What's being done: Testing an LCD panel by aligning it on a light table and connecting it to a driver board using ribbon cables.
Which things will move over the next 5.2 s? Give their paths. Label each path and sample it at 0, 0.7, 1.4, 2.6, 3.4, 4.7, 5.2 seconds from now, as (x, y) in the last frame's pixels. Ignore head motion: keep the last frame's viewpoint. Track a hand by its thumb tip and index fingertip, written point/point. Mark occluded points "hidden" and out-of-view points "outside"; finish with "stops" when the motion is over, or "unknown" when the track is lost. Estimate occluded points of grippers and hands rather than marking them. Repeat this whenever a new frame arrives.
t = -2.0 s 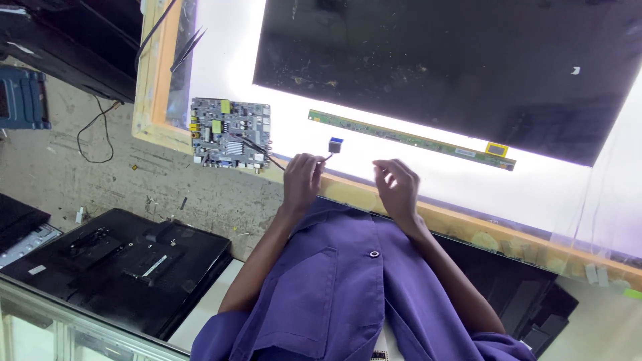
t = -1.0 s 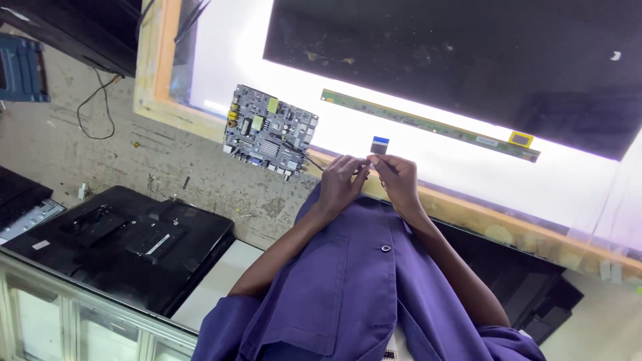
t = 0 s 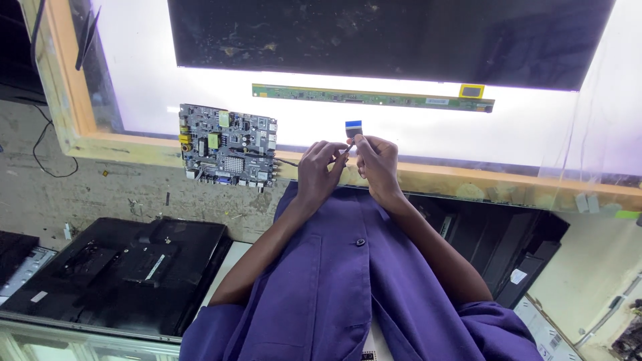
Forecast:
ribbon cable with blue connector: (352, 137) (349, 139) (351, 132) (350, 128) (351, 125) (354, 119) (345, 130)
left hand: (348, 153)/(347, 149) (344, 104)/(347, 98) (343, 99)/(345, 99) (342, 96)/(351, 88) (354, 96)/(349, 95) (338, 136)/(334, 126) (224, 191)/(207, 183)
right hand: (358, 135)/(350, 144) (357, 127)/(349, 130) (357, 119)/(348, 123) (356, 115)/(348, 118) (356, 116)/(348, 119) (360, 144)/(350, 146) (355, 151)/(348, 156)

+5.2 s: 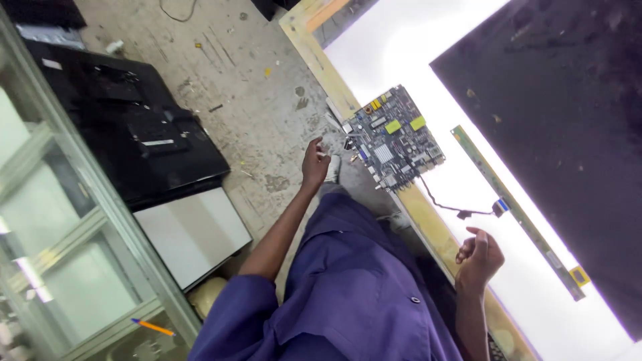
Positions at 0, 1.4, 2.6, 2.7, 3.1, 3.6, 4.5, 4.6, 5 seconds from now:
black power cable with white plug: hidden hidden (317, 28) (317, 28) (318, 47) (286, 63) (262, 118) (263, 120) (286, 155)
left hand: (326, 156)/(321, 138) (316, 154)/(318, 155) (361, 18)/outside outside (315, 55)/(314, 58) (277, 77)/(280, 85) (220, 10)/(231, 11) (217, 15)/(229, 17) (290, 132)/(298, 138)
right hand: (481, 231)/(469, 230) (469, 245)/(473, 224) (337, 17)/(330, 34) (336, 12)/(329, 33) (340, 14)/(333, 34) (336, 7)/(330, 15) (335, 254)/(337, 254) (341, 265)/(340, 271) (270, 206)/(279, 203)

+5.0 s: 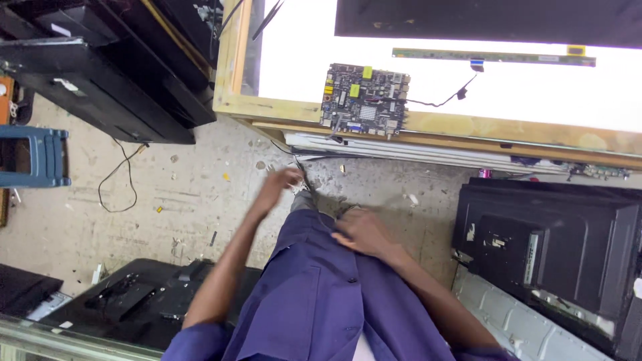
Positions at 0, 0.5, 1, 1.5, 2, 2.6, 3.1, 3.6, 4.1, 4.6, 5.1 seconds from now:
black power cable with white plug: (307, 188) (312, 156) (297, 77) (305, 67) (309, 66) (310, 66) (311, 66) stops
left hand: (293, 170)/(301, 172) (317, 146)/(324, 144) (295, 80)/(296, 82) (305, 69)/(303, 71) (308, 68)/(307, 67) (309, 70)/(309, 68) (312, 69)/(312, 67) (314, 69)/(316, 71) (317, 71)/(318, 74) (318, 69)/(318, 70) (316, 67)/(316, 67)
right hand: (335, 234)/(338, 228) (293, 214)/(284, 208) (396, 129)/(389, 121) (405, 80)/(405, 76) stops

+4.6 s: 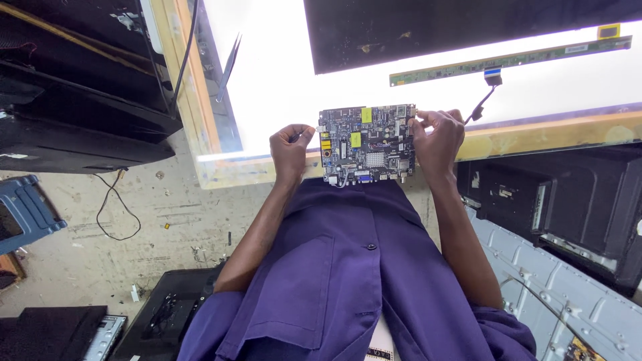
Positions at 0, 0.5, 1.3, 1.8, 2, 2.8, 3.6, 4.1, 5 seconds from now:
black power cable with white plug: (312, 131) (310, 129) (302, 129) stops
small button board with grey lead: hidden hidden hidden hidden (385, 195) (410, 209) (384, 199) stops
right hand: (414, 117)/(417, 115) (414, 118)/(419, 115) (352, 175)/(361, 170) (339, 185)/(337, 186) (374, 193)/(373, 187) (401, 219)/(405, 206) (386, 205)/(374, 184) stops

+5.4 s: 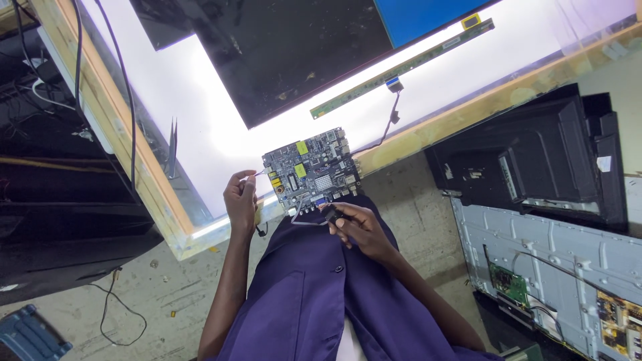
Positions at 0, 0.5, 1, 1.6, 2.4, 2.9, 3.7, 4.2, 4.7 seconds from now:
black power cable with white plug: (248, 179) (250, 180) (247, 187) (246, 187) (245, 211) stops
small button board with grey lead: (333, 216) (360, 208) hidden hidden hidden hidden hidden hidden hidden
left hand: (252, 178)/(254, 174) (254, 180)/(256, 176) (254, 187)/(254, 181) (258, 188)/(244, 182) (354, 114)/(333, 91) (409, 76)/(389, 51) (417, 65)/(393, 45) (415, 67)/(393, 45) (411, 71)/(392, 47)
right hand: (336, 221)/(323, 208) (356, 217)/(352, 208) (352, 206)/(355, 206) (436, 187)/(429, 179) (489, 91)/(482, 80) (530, 9)/outside (504, 13)/outside (505, 14)/outside (498, 19)/outside

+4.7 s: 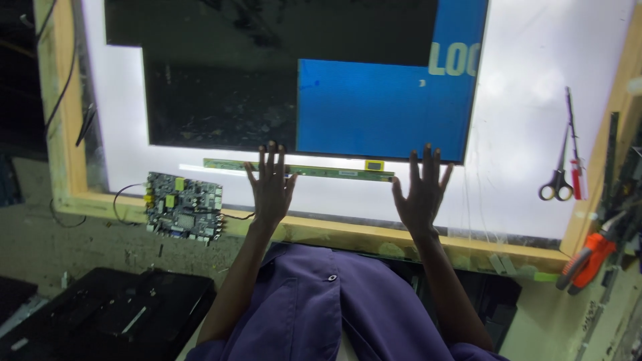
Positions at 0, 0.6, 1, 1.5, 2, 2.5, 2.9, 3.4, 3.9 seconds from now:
left hand: (297, 174)/(284, 147) (298, 174)/(281, 147) (298, 176)/(281, 148) (298, 180)/(281, 153) (301, 186)/(284, 158) (302, 189)/(286, 160) (302, 189)/(283, 161) (282, 203)/(262, 181) (245, 229)/(240, 214)
right hand: (395, 175)/(411, 149) (394, 177)/(410, 152) (395, 178)/(410, 154) (397, 183)/(410, 160) (398, 187)/(412, 164) (399, 189)/(413, 166) (400, 192)/(412, 167) (396, 191)/(410, 171) (393, 193)/(409, 169)

